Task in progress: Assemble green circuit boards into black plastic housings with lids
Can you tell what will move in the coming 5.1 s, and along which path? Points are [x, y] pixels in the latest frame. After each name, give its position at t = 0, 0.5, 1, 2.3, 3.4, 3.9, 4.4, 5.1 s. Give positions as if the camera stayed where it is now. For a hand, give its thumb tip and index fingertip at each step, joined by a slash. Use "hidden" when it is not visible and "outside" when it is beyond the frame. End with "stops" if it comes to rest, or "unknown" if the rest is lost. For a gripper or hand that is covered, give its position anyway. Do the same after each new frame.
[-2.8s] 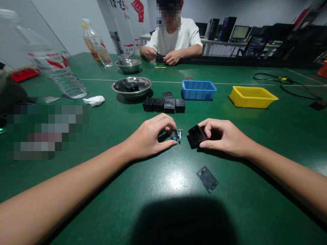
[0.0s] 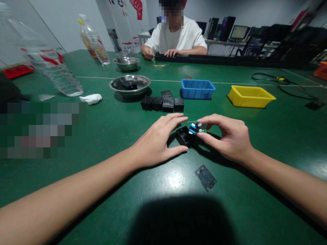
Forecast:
green circuit board with blue components: [197, 128] [206, 117] [204, 121] [202, 123] [201, 124] [198, 127] stops
black plastic SPD housing: [184, 136] [183, 142] [179, 136] [178, 138] [179, 138] [179, 137] [178, 138] [175, 134]
left hand: [187, 148]/[189, 121] [181, 147]/[181, 134] [177, 142]/[178, 131] [177, 145]/[177, 136] [178, 145]/[178, 136] [179, 145]/[179, 135] [178, 145]/[179, 135] [174, 143]/[176, 129]
right hand: [199, 135]/[196, 125] [205, 121]/[206, 114] [202, 125]/[204, 117] [202, 127]/[202, 120] [201, 131]/[200, 121] [201, 135]/[195, 122] [205, 136]/[197, 122] [205, 136]/[198, 123]

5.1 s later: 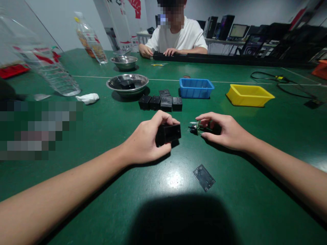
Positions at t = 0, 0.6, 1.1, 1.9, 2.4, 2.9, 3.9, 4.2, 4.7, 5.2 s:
black plastic SPD housing: [171, 133] [177, 133] [174, 129] [161, 115] [163, 116] [159, 119] [156, 119] [157, 118] stops
left hand: [170, 143]/[172, 128] [176, 142]/[176, 128] [176, 125]/[172, 123] [159, 106]/[162, 116] [159, 107]/[163, 115] [163, 131]/[167, 117] [170, 125]/[164, 116] [173, 132]/[165, 113] [171, 129]/[168, 116] [172, 130]/[169, 117]

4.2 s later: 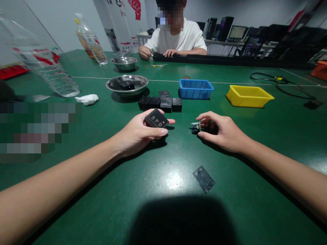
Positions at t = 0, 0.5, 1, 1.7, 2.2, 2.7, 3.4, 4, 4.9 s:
green circuit board with blue components: [196, 127] [196, 127] [196, 127] [197, 127] [197, 127] [196, 127] [197, 127] [197, 127] [205, 126]
black plastic SPD housing: [156, 120] [157, 117] [157, 118] [157, 120] [158, 121] [158, 121] [157, 121] [158, 121] [172, 127]
left hand: [172, 134]/[164, 115] [170, 131]/[168, 117] [171, 131]/[168, 119] [173, 134]/[166, 117] [173, 135]/[166, 117] [173, 135]/[166, 117] [173, 134]/[167, 115] [171, 136]/[165, 115] [179, 141]/[177, 128]
right hand: [199, 135]/[196, 123] [199, 135]/[197, 123] [199, 135]/[197, 123] [200, 135]/[197, 123] [200, 135]/[197, 123] [200, 134]/[197, 123] [200, 134]/[197, 123] [199, 134]/[198, 122] [203, 136]/[208, 121]

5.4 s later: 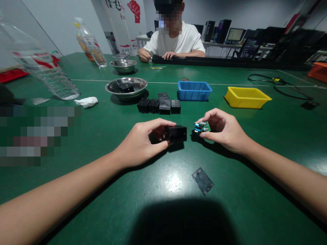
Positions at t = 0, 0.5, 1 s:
left hand: [173, 142]/[175, 127] [174, 142]/[175, 127] [177, 145]/[178, 134]

